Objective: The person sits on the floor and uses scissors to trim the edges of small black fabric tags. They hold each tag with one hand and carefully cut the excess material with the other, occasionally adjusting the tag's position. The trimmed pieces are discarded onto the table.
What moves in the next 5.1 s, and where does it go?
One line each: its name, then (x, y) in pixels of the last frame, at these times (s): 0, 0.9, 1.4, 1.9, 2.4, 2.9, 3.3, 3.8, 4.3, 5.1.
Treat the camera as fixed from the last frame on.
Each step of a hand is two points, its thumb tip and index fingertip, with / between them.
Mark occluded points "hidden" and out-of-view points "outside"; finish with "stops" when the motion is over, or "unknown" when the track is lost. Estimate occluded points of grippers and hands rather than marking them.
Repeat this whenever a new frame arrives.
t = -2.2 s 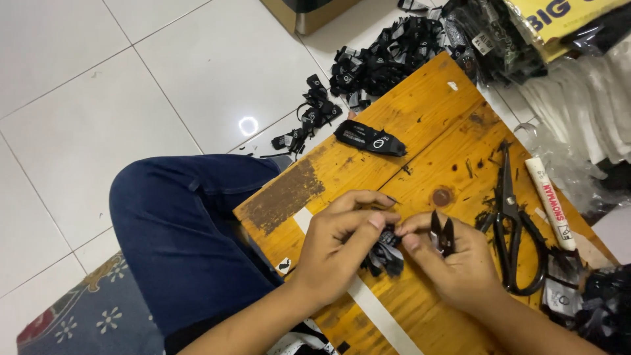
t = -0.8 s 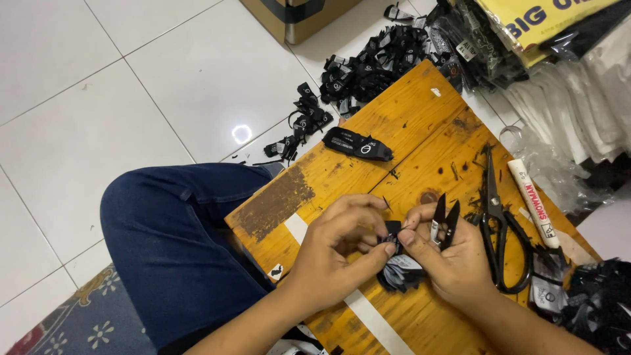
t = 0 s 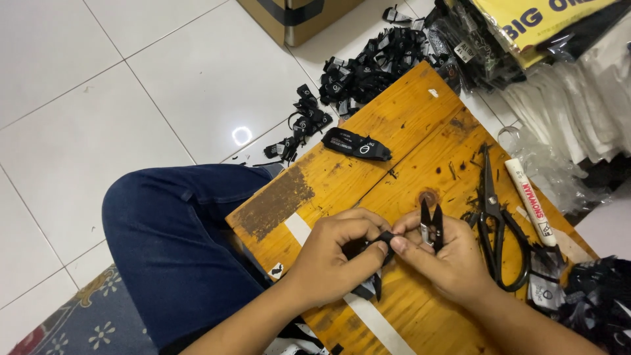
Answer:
small black thread snips: (431, 227) (433, 219) (431, 220) (428, 222) (426, 225) (424, 221) (408, 228) (391, 231) stops
bundle of black fabric tags: (373, 260) (368, 251) (369, 252) (370, 250) (370, 252) (370, 253) (363, 244) (362, 245) (366, 248) (367, 248)
left hand: (385, 245)/(380, 257) (384, 234)/(388, 239) (385, 235)/(390, 238) (384, 231)/(386, 237) (384, 234)/(389, 240) (384, 237)/(389, 241) (370, 221)/(374, 231) (371, 223)/(370, 228) (377, 225)/(385, 231) (380, 227)/(388, 230)
right hand: (395, 244)/(393, 237) (410, 230)/(397, 232) (402, 235)/(404, 238) (394, 246)/(391, 232) (403, 240)/(398, 240) (408, 235)/(406, 241) (409, 224)/(403, 252) (396, 228)/(408, 263) (397, 228)/(406, 261) (398, 227)/(412, 261)

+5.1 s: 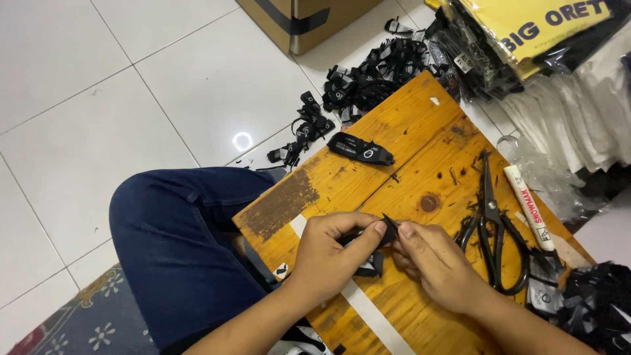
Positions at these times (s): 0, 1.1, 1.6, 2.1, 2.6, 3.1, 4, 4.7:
small black thread snips: (393, 230) (428, 254) (435, 236) (423, 244) (428, 238) (434, 215) (397, 230) (397, 229)
left hand: (383, 227)/(391, 230) (366, 216)/(384, 216) (396, 260)/(371, 186) (405, 287)/(353, 163) (410, 283)/(388, 194) (380, 229)/(382, 233) (372, 218)/(369, 219) (373, 216)/(370, 218)
right hand: (400, 228)/(413, 261) (388, 261)/(394, 269) (397, 242)/(390, 230) (396, 242)/(375, 225) (393, 250)/(389, 243) (415, 225)/(402, 230) (403, 224)/(405, 259) (402, 221)/(410, 260)

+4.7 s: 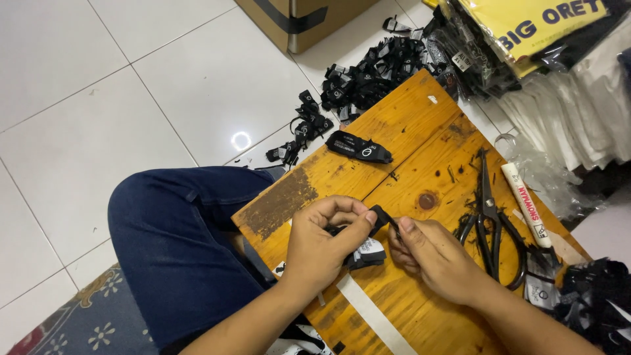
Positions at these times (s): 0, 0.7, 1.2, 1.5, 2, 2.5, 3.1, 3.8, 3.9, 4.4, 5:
small black thread snips: (395, 227) (395, 226) (396, 226) (397, 230) (398, 230) (398, 230) (399, 230) (398, 231) (397, 229) (426, 214) (432, 244)
bundle of black fabric tags: (367, 239) (366, 239) (367, 241) (370, 244) (371, 244) (371, 245) (371, 244) (371, 246) (372, 246) (371, 240) (372, 250)
left hand: (372, 214)/(368, 216) (373, 215)/(370, 217) (375, 218)/(372, 220) (380, 221)/(377, 223) (381, 223)/(376, 223) (379, 223)/(376, 225) (382, 224)/(377, 225) (382, 224)/(377, 225) (381, 225)/(376, 225) (373, 214)/(374, 221) (368, 208)/(378, 221)
right hand: (400, 219)/(409, 257) (398, 222)/(414, 257) (402, 220)/(416, 256) (401, 220)/(416, 258) (402, 220)/(417, 256) (404, 219)/(419, 255) (403, 220)/(418, 259) (400, 221)/(413, 259) (400, 221)/(413, 259) (433, 215)/(406, 236) (396, 265)/(387, 240)

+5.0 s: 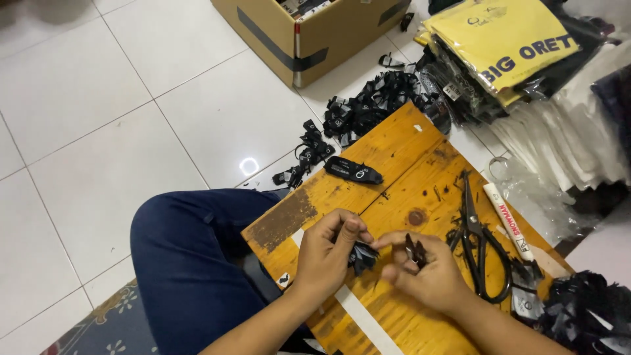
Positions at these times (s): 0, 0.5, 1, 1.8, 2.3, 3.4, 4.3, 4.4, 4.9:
small black thread snips: (415, 252) (419, 243) (410, 244) (424, 230) (424, 248) (421, 243) (426, 253) (424, 252) (423, 246)
bundle of black fabric tags: (361, 256) (371, 245) (372, 240) (373, 242) (370, 255) (375, 259) (373, 260) (372, 261) (367, 269)
left hand: (356, 220)/(366, 232) (346, 221)/(386, 245) (369, 242)/(377, 229) (376, 266)/(372, 241) (353, 249)/(361, 244) (369, 268)/(362, 243) (379, 285)/(377, 246) (378, 276)/(376, 251) (369, 265)/(372, 256)
right hand: (383, 271)/(377, 250) (386, 254)/(382, 244) (373, 265)/(379, 245) (379, 241)/(392, 225) (374, 243)/(388, 241) (378, 257)/(384, 236) (374, 254)/(379, 239) (374, 256)/(378, 238) (378, 253)/(379, 231)

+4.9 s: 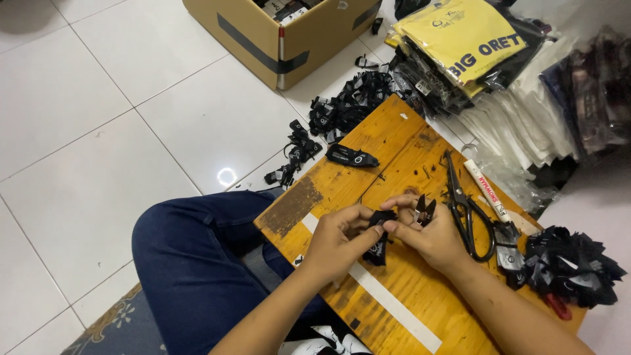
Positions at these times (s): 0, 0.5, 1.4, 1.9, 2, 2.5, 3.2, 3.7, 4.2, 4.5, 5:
small black thread snips: (423, 212) (433, 209) (428, 203) (422, 206) (424, 203) (422, 204) (429, 200) (467, 194) (477, 208) (454, 205) (449, 197)
bundle of black fabric tags: (378, 237) (371, 228) (364, 222) (365, 223) (366, 222) (365, 223) (360, 218) (410, 206) (422, 192) (399, 228) (398, 215)
left hand: (381, 231)/(382, 224) (379, 224)/(382, 227) (377, 217)/(380, 219) (377, 219)/(378, 220) (380, 219)/(380, 219) (379, 219)/(380, 220) (347, 200)/(371, 196) (337, 193)/(368, 188) (333, 196)/(369, 192) (365, 210)/(388, 207) (395, 245)/(390, 218)
right hand: (385, 223)/(383, 204) (398, 216)/(390, 203) (392, 210)/(389, 205) (378, 215)/(377, 205) (387, 208)/(386, 201) (405, 194)/(397, 202) (401, 201)/(392, 193) (426, 206)/(426, 191) (432, 214)/(432, 207) (406, 216)/(413, 208) (409, 206)/(416, 201)

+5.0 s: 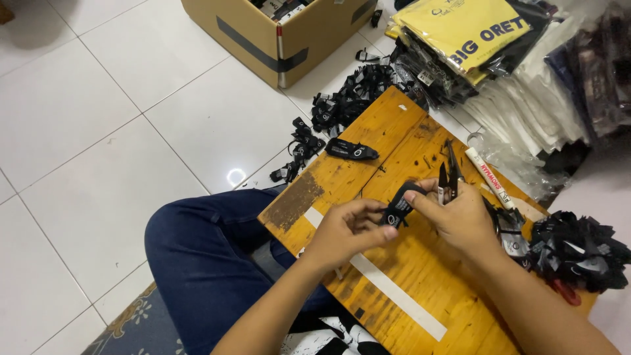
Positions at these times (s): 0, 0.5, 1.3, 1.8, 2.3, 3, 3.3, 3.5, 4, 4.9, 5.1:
small black thread snips: (447, 185) (437, 171) (426, 174) (431, 176) (407, 216) (478, 172) (451, 201) (447, 198) (446, 211) (443, 206) (441, 201)
bundle of black fabric tags: (399, 206) (385, 206) (523, 222) (561, 255) stops
bundle of black fabric tags: (352, 150) (352, 150) (352, 150) (352, 150) (362, 150) (367, 214) (366, 229) (367, 213) (378, 223) stops
left hand: (393, 235)/(389, 208) (379, 217)/(377, 208) (544, 222)/(543, 202) (618, 208)/(622, 175) (380, 144)/(385, 127) (403, 204)/(388, 197) (394, 217)/(383, 204) (384, 211)/(382, 188) (383, 216)/(392, 191) (388, 222)/(396, 212) (382, 219)/(384, 194)
right hand: (408, 196)/(414, 190) (422, 173)/(405, 178) (403, 181)/(403, 173) (407, 179)/(406, 173) (380, 223)/(384, 216) (428, 188)/(475, 198) (430, 184)/(421, 187) (404, 204)/(446, 214) (399, 221)/(438, 224) (399, 216)/(434, 222) (399, 211)/(435, 217)

